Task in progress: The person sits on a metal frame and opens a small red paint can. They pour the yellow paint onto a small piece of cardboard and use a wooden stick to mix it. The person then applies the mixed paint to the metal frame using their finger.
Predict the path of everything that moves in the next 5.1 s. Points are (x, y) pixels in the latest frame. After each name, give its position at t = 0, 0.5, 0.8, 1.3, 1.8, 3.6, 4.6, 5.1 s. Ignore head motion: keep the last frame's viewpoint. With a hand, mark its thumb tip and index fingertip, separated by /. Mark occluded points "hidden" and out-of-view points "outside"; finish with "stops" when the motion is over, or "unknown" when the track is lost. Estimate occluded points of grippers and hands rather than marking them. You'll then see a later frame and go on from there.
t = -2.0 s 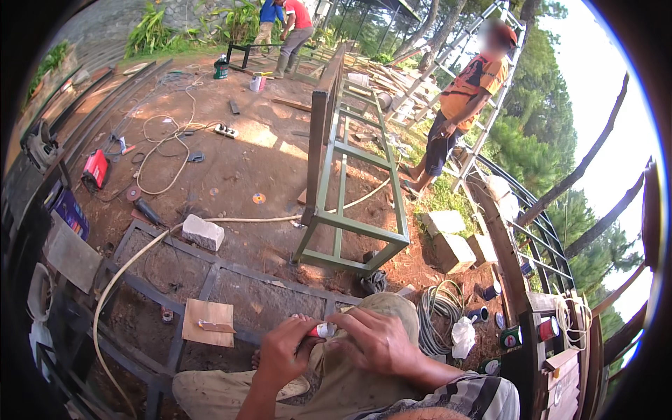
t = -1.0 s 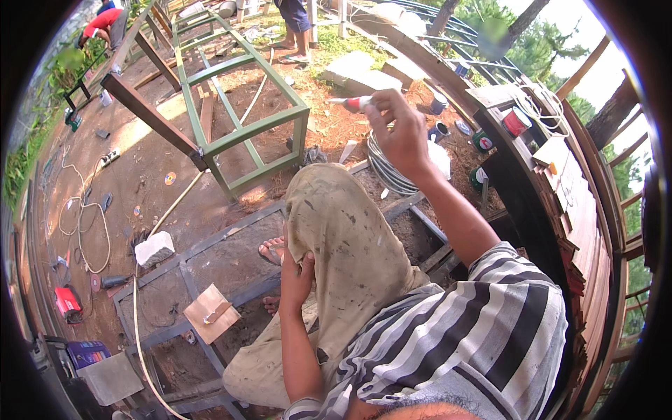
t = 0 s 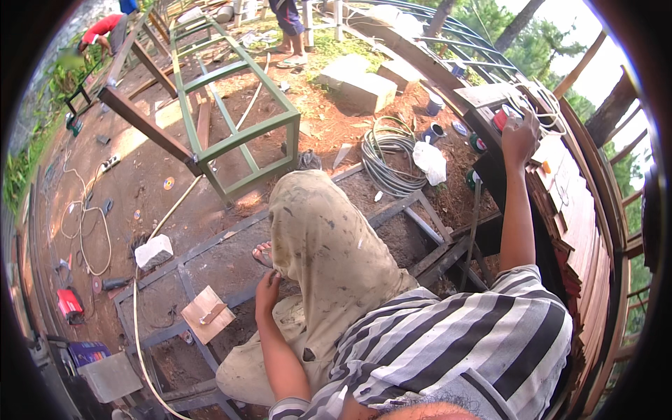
square plywood mixing board: (208, 315) (208, 315) (207, 315) (197, 308) (141, 272) (142, 299) (137, 311) (136, 314)
flat wooden mixing stick: (213, 314) (213, 314) (213, 314) (202, 300) (144, 268) (134, 275) (134, 298) (131, 292)
left hand: (279, 274)/(276, 268) (251, 290)/(256, 287) (230, 323)/(237, 319) (210, 306)/(212, 305) (165, 287)/(163, 268) (183, 282)/(192, 272) (170, 293)/(183, 283) (167, 298)/(177, 285)
right hand: (514, 116)/(523, 111) (311, 191)/(301, 161) (280, 206)/(273, 179) (273, 214)/(270, 189) (317, 187)/(314, 168) (164, 234)/(144, 247) (172, 248)/(145, 277) (169, 247)/(144, 271)

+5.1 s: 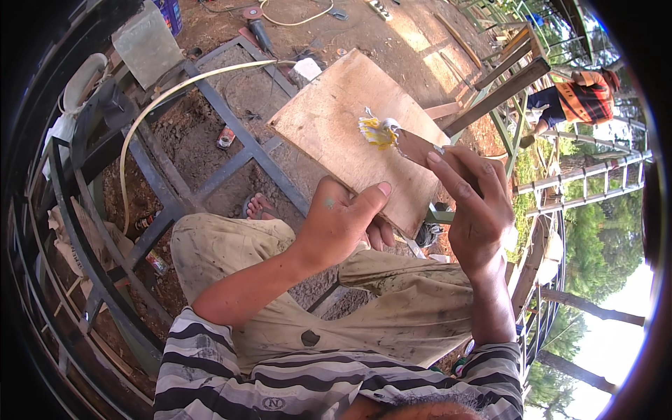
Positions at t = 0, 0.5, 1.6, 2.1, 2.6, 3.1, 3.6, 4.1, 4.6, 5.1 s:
flat wooden mixing stick: (420, 150) (416, 158) (421, 146) (422, 144) (409, 156) (409, 159) (411, 151) (406, 160) (416, 151) (447, 151)
left hand: (385, 186)/(388, 188) (385, 184)/(387, 188) (389, 188)/(392, 194) (389, 190)/(391, 193) (387, 188)/(391, 193) (396, 196)/(397, 211) (397, 200)/(400, 214) (389, 192)/(390, 193) (389, 190)/(392, 198) (384, 185)/(388, 199)
right hand: (452, 190)/(430, 158) (455, 191)/(432, 161) (455, 187)/(436, 156) (454, 192)/(434, 155) (445, 198)/(425, 165) (441, 200)/(421, 166) (445, 197)/(424, 160) (439, 204)/(420, 169) (449, 190)/(428, 156) (468, 171)/(456, 147)

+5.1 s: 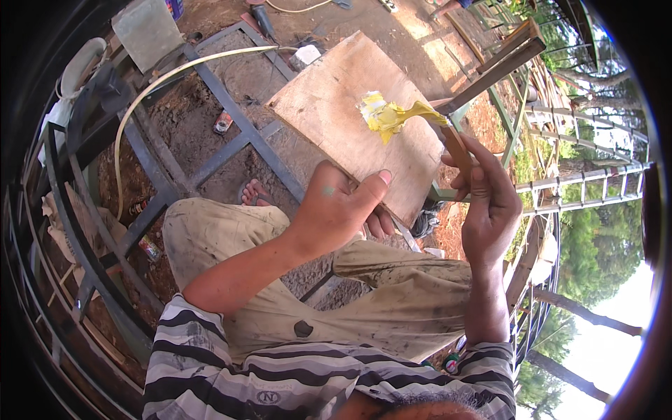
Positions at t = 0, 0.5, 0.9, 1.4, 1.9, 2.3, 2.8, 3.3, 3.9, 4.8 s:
flat wooden mixing stick: (453, 143) (437, 140) (421, 144) (426, 139) (438, 141) (424, 147) (423, 150) (420, 151) (428, 147) (421, 149)
left hand: (387, 174)/(390, 189) (393, 178)/(396, 193) (380, 164)/(383, 173) (386, 171)/(389, 187) (387, 173)/(389, 191) (389, 176)/(391, 193) (387, 175)/(390, 190) (384, 169)/(385, 188) (393, 186)/(394, 195) (382, 175)/(388, 184)
right hand: (473, 165)/(462, 140) (465, 167)/(451, 141) (456, 181)/(437, 148) (455, 173)/(440, 142) (456, 159)/(450, 137) (441, 172)/(439, 148) (440, 175)/(441, 147) (432, 173)/(435, 150) (438, 172)/(442, 149) (436, 180)/(438, 151)

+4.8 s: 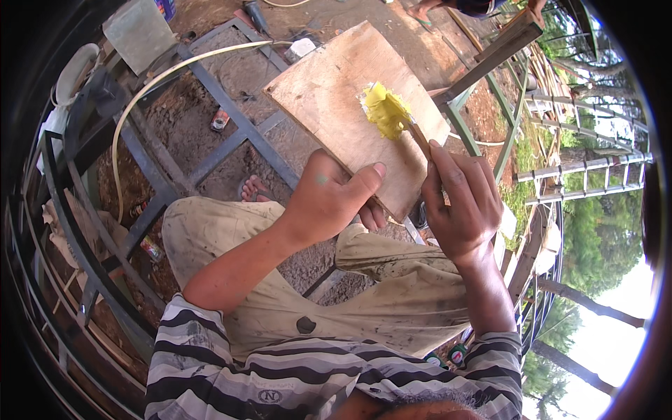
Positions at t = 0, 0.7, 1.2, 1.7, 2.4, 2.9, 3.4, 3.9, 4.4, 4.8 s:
square plywood mixing board: (358, 113) (357, 114) (363, 110) (373, 107) (255, 86) (288, 83) outside hidden hidden hidden
flat wooden mixing stick: (420, 139) (420, 135) (439, 142) (452, 145) (298, 81) (329, 92) outside hidden hidden hidden
left hand: (381, 166)/(388, 176) (381, 165)/(382, 165) (386, 169)/(388, 162) (385, 150)/(392, 138) (260, 108)/(270, 107) (293, 102)/(301, 107) outside unknown
right hand: (436, 170)/(437, 140) (438, 165)/(439, 136) (451, 158)/(455, 139) (480, 166)/(500, 131) (434, 255)/(434, 240) (440, 212)/(430, 208) (406, 119)/(407, 123) (375, 55)/(367, 64) (364, 37)/(362, 51) (393, 3)/(387, 14)

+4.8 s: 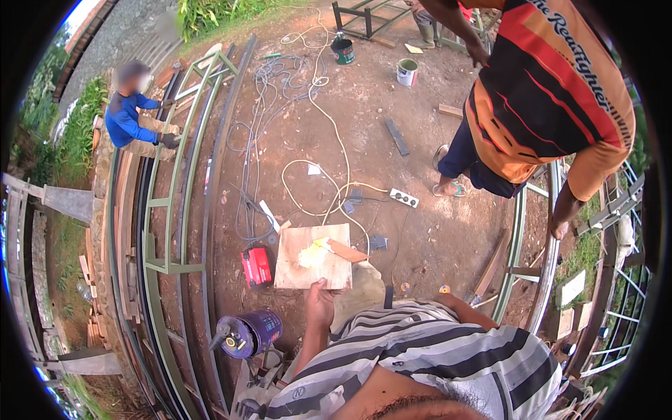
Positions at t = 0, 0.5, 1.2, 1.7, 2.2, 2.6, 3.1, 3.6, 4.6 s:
square plywood mixing board: (313, 257) (269, 148) (307, 23) outside outside outside outside outside outside
flat wooden mixing stick: (346, 252) (297, 147) (326, 24) outside outside outside outside outside outside
left hand: (319, 279)/(325, 265) (267, 165)/(270, 159) (302, 29)/(308, 30) outside outside outside outside outside outside/(506, 1)
right hand: (430, 303)/(430, 298) (410, 216)/(410, 221) (398, 141)/(397, 141) (405, 80)/(407, 86) (431, 52)/(432, 59) (470, 27)/(472, 35) outside outside outside

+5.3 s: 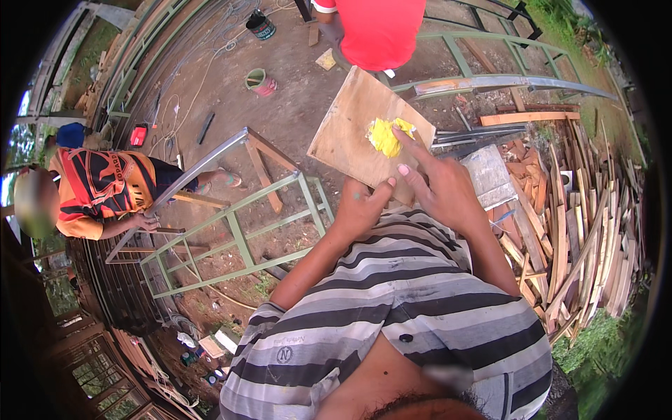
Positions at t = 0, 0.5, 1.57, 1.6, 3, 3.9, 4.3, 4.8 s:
square plywood mixing board: (370, 130) (382, 159) (349, 137) (348, 136) (344, 164) stops
flat wooden mixing stick: (446, 138) (430, 174) (370, 140) (368, 139) (360, 163) stops
left hand: (391, 178)/(390, 172) (402, 194)/(403, 194) (347, 153)/(348, 143) (346, 151)/(347, 142) (344, 174)/(345, 171) stops
right hand: (404, 171)/(401, 133) (445, 193)/(428, 158) (429, 138)/(437, 116) (428, 138)/(436, 117) (408, 99)/(427, 87) (402, 94)/(422, 81) (404, 96)/(425, 83) (396, 94)/(418, 81)

